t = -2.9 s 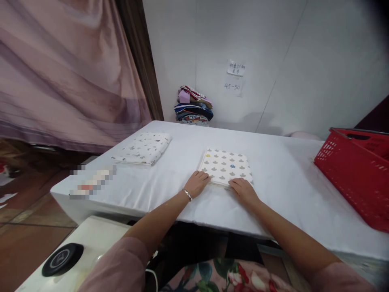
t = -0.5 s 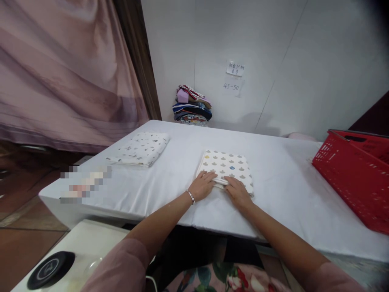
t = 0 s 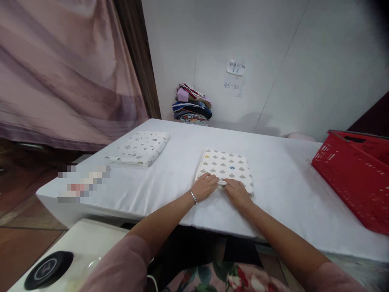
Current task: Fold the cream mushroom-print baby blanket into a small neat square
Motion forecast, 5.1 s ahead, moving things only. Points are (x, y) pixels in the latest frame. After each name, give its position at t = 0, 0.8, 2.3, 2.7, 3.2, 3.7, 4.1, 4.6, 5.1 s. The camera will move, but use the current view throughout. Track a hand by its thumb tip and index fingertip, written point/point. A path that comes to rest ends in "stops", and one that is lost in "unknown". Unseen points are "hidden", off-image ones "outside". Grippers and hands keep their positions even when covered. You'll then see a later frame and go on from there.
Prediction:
cream mushroom-print baby blanket: (225, 170) (223, 169) (224, 170) (224, 171) (227, 170) (227, 171) (229, 172) (234, 175) (237, 174)
left hand: (216, 186)/(215, 187) (214, 186)/(215, 187) (212, 187)/(217, 185) (212, 185)/(215, 184) (208, 182)/(209, 184) (212, 182)/(210, 187) (210, 173)/(203, 169) (211, 175)/(212, 173) (211, 170)/(215, 171)
right hand: (226, 189)/(222, 189) (220, 175)/(217, 170) (228, 167)/(227, 160) (246, 169)/(249, 164) (248, 176)/(256, 164) (244, 180)/(243, 174) (247, 174)/(252, 165) (235, 172)/(233, 169) (231, 185)/(227, 186)

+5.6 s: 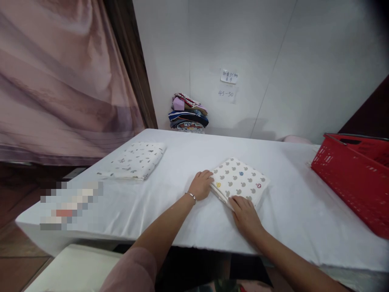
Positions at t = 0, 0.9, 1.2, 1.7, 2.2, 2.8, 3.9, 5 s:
cream mushroom-print baby blanket: (238, 183) (243, 185) (247, 189) (250, 189) (249, 189) (248, 187) (244, 189) (217, 175)
left hand: (206, 186)/(215, 182) (228, 193)/(223, 191) (242, 210)/(238, 208) (217, 176)/(215, 168) (213, 172)/(216, 170) (239, 189)/(240, 181) (223, 174)/(213, 167) (202, 184)/(209, 182)
right hand: (235, 211)/(226, 200) (271, 189)/(271, 186) (275, 191)/(273, 185) (237, 207)/(236, 193) (236, 206)/(235, 192) (235, 205)/(234, 192) (266, 190)/(266, 187) (235, 166)/(236, 160)

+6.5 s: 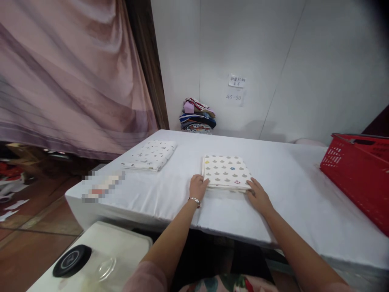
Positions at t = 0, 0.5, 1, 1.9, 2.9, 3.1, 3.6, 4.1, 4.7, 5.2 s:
left hand: (207, 180)/(204, 184) (205, 179)/(203, 186) (209, 187)/(207, 178) (207, 189)/(209, 183) (207, 190)/(210, 183) (209, 188)/(213, 184) (210, 190)/(213, 183) (212, 189)/(213, 183) (213, 184)/(213, 183) (215, 183)/(214, 183)
right hand: (249, 191)/(247, 182) (248, 191)/(246, 182) (226, 187)/(222, 184) (225, 187)/(221, 186) (222, 188)/(218, 187) (223, 188)/(218, 186) (251, 189)/(247, 181) (255, 190)/(253, 181) (254, 192)/(252, 185) (252, 188)/(251, 189)

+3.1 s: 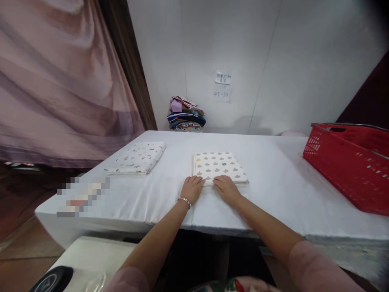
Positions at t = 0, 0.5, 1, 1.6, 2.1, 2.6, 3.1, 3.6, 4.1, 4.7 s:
left hand: (202, 186)/(206, 182) (204, 187)/(206, 181) (205, 186)/(206, 180) (206, 182)/(206, 180) (207, 181)/(207, 180) (208, 180)/(207, 180) (211, 181)/(209, 180) (227, 172)/(223, 168) (227, 173)/(223, 168) (235, 176)/(224, 167)
right hand: (216, 185)/(211, 183) (243, 182)/(238, 175) (247, 183)/(245, 174) (246, 185)/(244, 179) (244, 182)/(243, 182) (245, 180)/(243, 180) (245, 178)/(242, 178) (246, 182)/(244, 183) (245, 181)/(244, 182) (247, 185)/(247, 188)

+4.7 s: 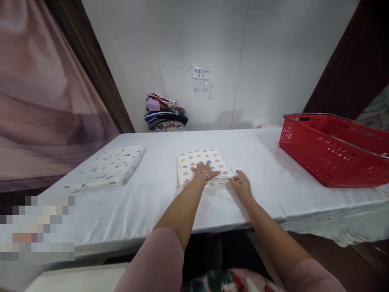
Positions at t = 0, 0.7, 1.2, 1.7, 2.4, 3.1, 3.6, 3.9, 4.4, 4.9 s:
left hand: (220, 173)/(209, 165) (215, 178)/(214, 176) (214, 174)/(212, 174) (214, 174)/(214, 170) (210, 178)/(211, 176) (210, 175)/(209, 175) (210, 176)/(209, 174) (209, 176)/(211, 173) (207, 176)/(211, 174) (205, 180)/(210, 177)
right hand: (232, 180)/(233, 183) (231, 178)/(231, 180) (233, 178)/(231, 175) (218, 181)/(216, 180) (218, 178)/(217, 181) (222, 183)/(218, 183) (214, 181)/(212, 180) (214, 181)/(214, 183) (214, 179)/(214, 182) (211, 182)/(210, 182)

